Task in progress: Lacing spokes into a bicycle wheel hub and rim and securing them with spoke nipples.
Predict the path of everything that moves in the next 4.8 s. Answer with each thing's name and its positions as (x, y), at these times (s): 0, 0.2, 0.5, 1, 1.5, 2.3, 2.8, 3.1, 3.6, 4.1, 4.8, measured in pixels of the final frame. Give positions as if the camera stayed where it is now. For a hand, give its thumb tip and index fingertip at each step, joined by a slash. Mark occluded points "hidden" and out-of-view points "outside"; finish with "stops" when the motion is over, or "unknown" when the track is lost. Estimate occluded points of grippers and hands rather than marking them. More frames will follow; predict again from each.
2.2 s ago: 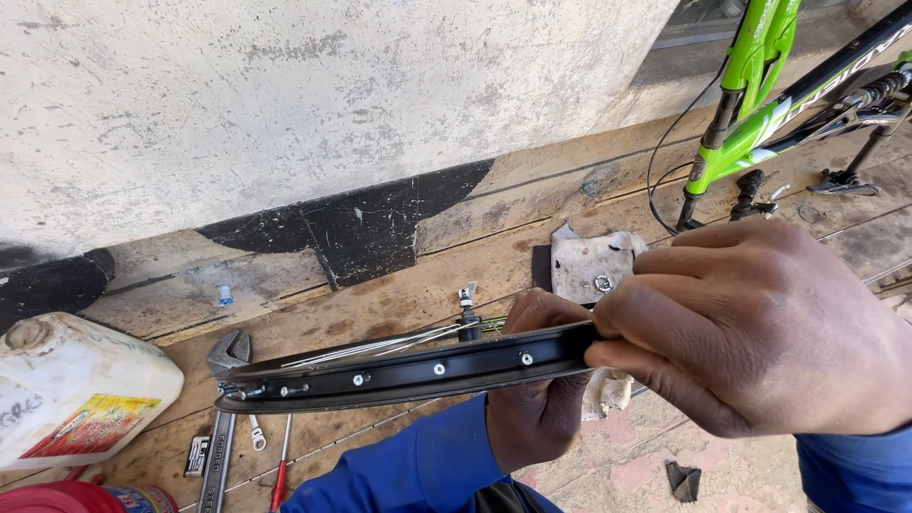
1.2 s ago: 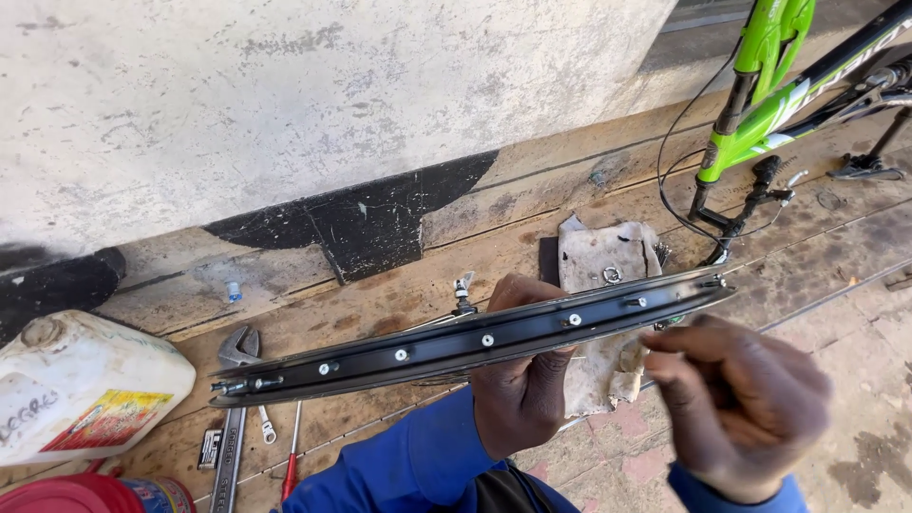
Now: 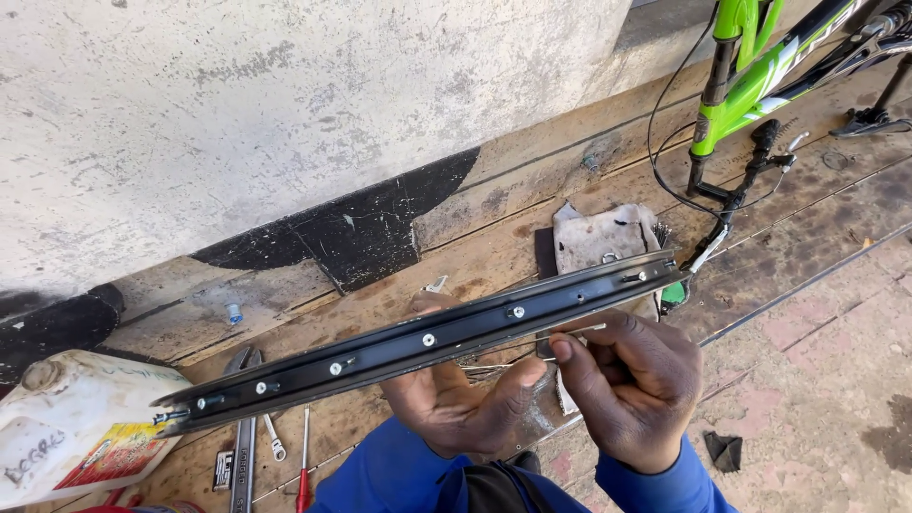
black bicycle wheel: (428, 339) (428, 331) (430, 313) (428, 311) (423, 301) (414, 254) (428, 299) (440, 291) (444, 317) (447, 326) (445, 335)
thin silver spoke: (549, 336) (539, 349) (572, 326) (561, 328) (545, 322) (517, 276) (575, 337) (592, 334) hidden hidden hidden
left hand: (533, 357)/(402, 316) (540, 364)/(401, 333) (561, 353)/(551, 335) (546, 339)/(541, 326) (543, 325)/(535, 316) (535, 297)/(497, 285) (582, 346)/(583, 327) (573, 346)/(583, 355) (569, 359)/(583, 340) (570, 358)/(578, 341) (572, 356)/(572, 371)
right hand: (560, 338)/(568, 349) (571, 347)/(570, 334) (567, 328)/(569, 317) (567, 337)/(589, 304) (572, 314)/(592, 310) (561, 266)/(578, 271) (601, 339)/(634, 331) (637, 375)/(650, 361) (641, 385)/(656, 381) (650, 396)/(657, 389) (648, 406)/(649, 396)

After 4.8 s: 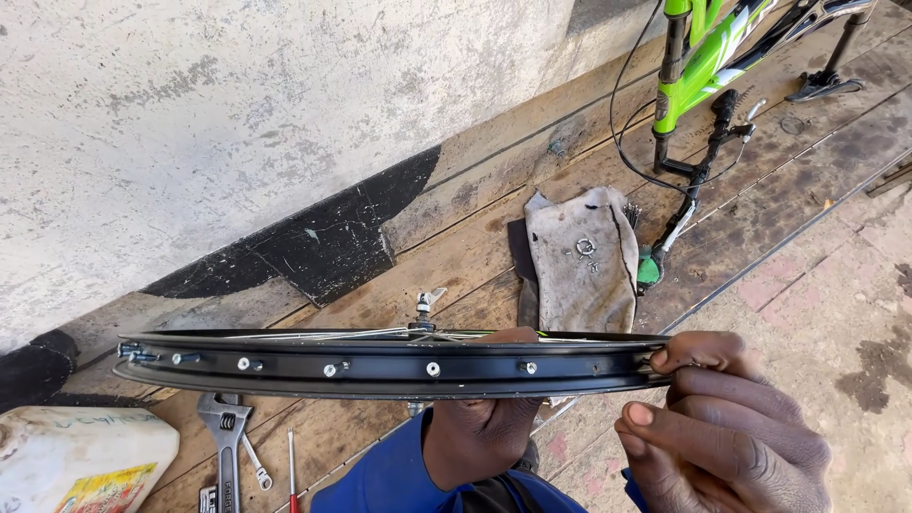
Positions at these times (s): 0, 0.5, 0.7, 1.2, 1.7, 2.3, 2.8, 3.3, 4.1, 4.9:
black bicycle wheel: (413, 363) (406, 367) (399, 361) (399, 331) (402, 336) (389, 301) (346, 258) (353, 277) (355, 289) (364, 289)
small silver spoke nipple: hidden hidden hidden hidden hidden hidden hidden (601, 319) (529, 274) (519, 287)
left hand: (550, 370)/(552, 383) (556, 382)/(573, 332) (548, 430)/(567, 326) (565, 352)/(547, 346) (546, 339)/(541, 360) (518, 313)/(528, 279) (478, 260)/(490, 245) (494, 280)/(500, 237) (509, 300)/(523, 248) (514, 300)/(528, 250)
right hand: (630, 424)/(630, 412) (612, 443)/(614, 430) (602, 440)/(601, 429) (640, 445)/(655, 438) (691, 347)/(687, 318) (657, 260)/(655, 250) (619, 334)/(616, 313) (609, 323)/(605, 313) (550, 281)/(539, 278) (544, 281)/(527, 281)

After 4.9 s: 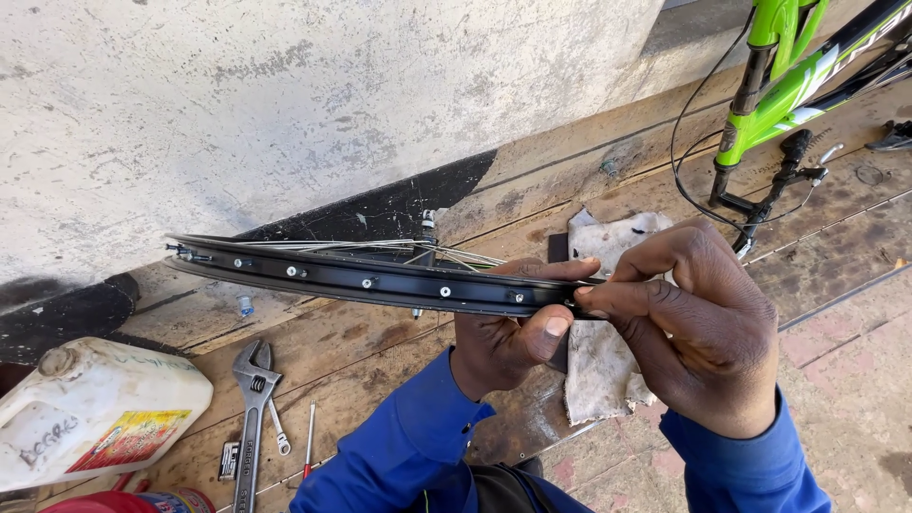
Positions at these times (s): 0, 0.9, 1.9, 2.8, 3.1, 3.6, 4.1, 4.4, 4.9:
left hand: (564, 313)/(583, 266) (563, 312)/(582, 266) (564, 322)/(583, 264) (577, 323)/(589, 265) (586, 328)/(600, 269) stops
right hand: (601, 298)/(582, 296) (596, 297)/(582, 298) (596, 297)/(588, 291) (603, 299)/(590, 300) (594, 282)/(628, 319) (593, 285)/(626, 321) (614, 300)/(597, 307) (610, 296)/(609, 303) (602, 298)/(633, 327)

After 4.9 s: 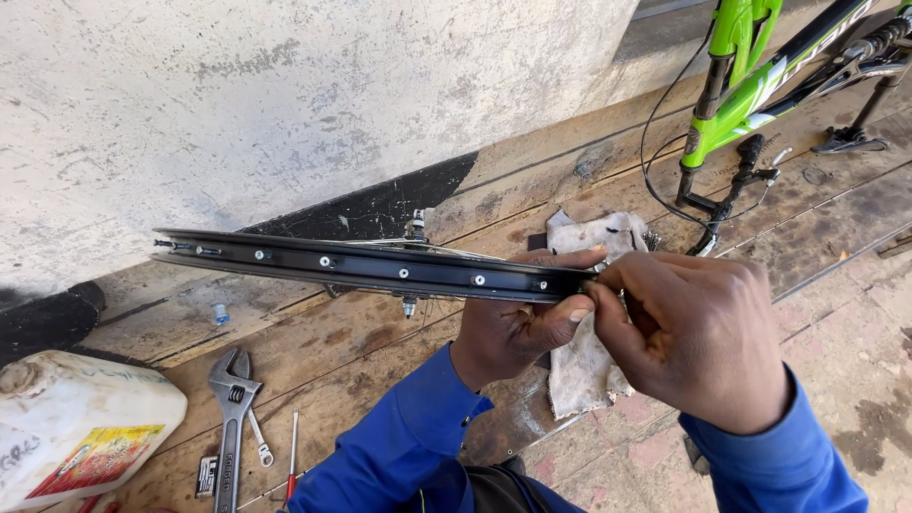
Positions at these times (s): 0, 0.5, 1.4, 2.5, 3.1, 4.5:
black bicycle wheel: (413, 271) (414, 270) (416, 270) (417, 270) (414, 268) (455, 272)
left hand: (581, 310)/(592, 256) (583, 305)/(596, 254) (586, 306)/(597, 254) (580, 305)/(591, 247) (566, 307)/(578, 261) (514, 257)/(515, 279)
right hand: (598, 286)/(627, 312) (599, 275)/(624, 303) (603, 294)/(617, 303) (599, 298)/(617, 286) (590, 321)/(645, 264) (631, 191)/(603, 189)

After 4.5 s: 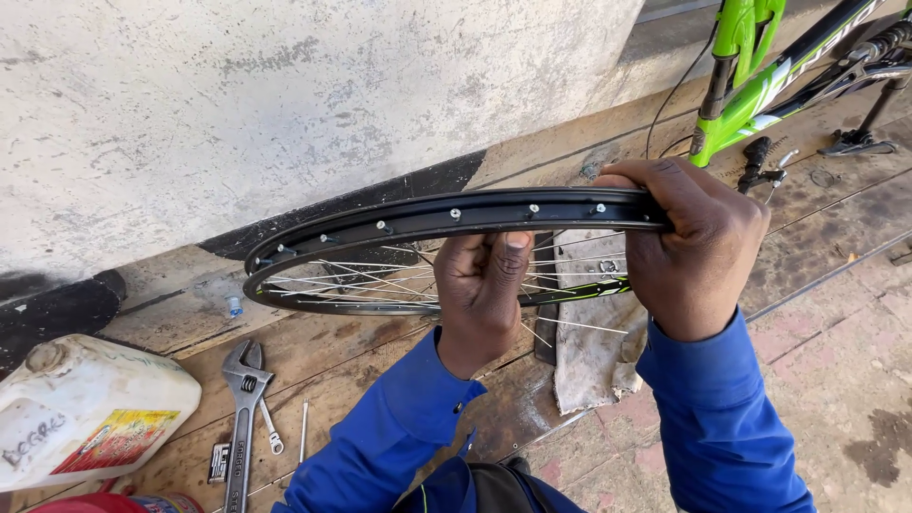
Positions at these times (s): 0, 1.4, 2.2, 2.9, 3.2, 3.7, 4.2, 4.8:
black bicycle wheel: (463, 254) (464, 244) (486, 221) (479, 197) (503, 153) (474, 145) (484, 150) (494, 153)
left hand: (519, 239)/(520, 261) (531, 216)/(548, 243) (573, 156)/(568, 91) (540, 112)/(557, 68) (472, 94)/(497, 57) (449, 99)/(516, 45) (465, 92)/(485, 95) (516, 122)/(500, 123)
right hand: (632, 177)/(605, 175) (638, 172)/(620, 183) (597, 179)/(680, 112) (581, 235)/(575, 236) (589, 153)/(575, 166) (520, 126)/(520, 151) (473, 153)/(485, 138) (502, 196)/(488, 191)

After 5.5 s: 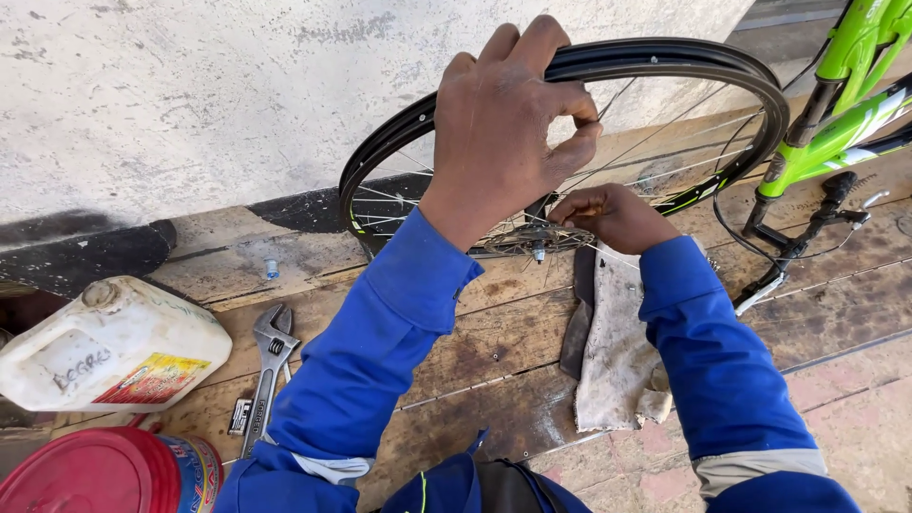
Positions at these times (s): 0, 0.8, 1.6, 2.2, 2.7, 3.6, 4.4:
black bicycle wheel: (563, 154) (558, 153) (562, 155) (562, 156) (566, 164) (609, 221) (598, 245)
left hand: (585, 111)/(580, 123) (594, 105)/(581, 116) (600, 100)/(587, 103) (599, 99)/(589, 111) (605, 124)/(592, 129) (622, 253)/(612, 202) (623, 278)/(604, 231)
right hand: (571, 221)/(552, 221) (577, 221)/(561, 227) (640, 149)/(672, 129) (599, 160)/(600, 167) (594, 168)/(595, 167) (607, 240)/(601, 247) (598, 250)/(593, 247)

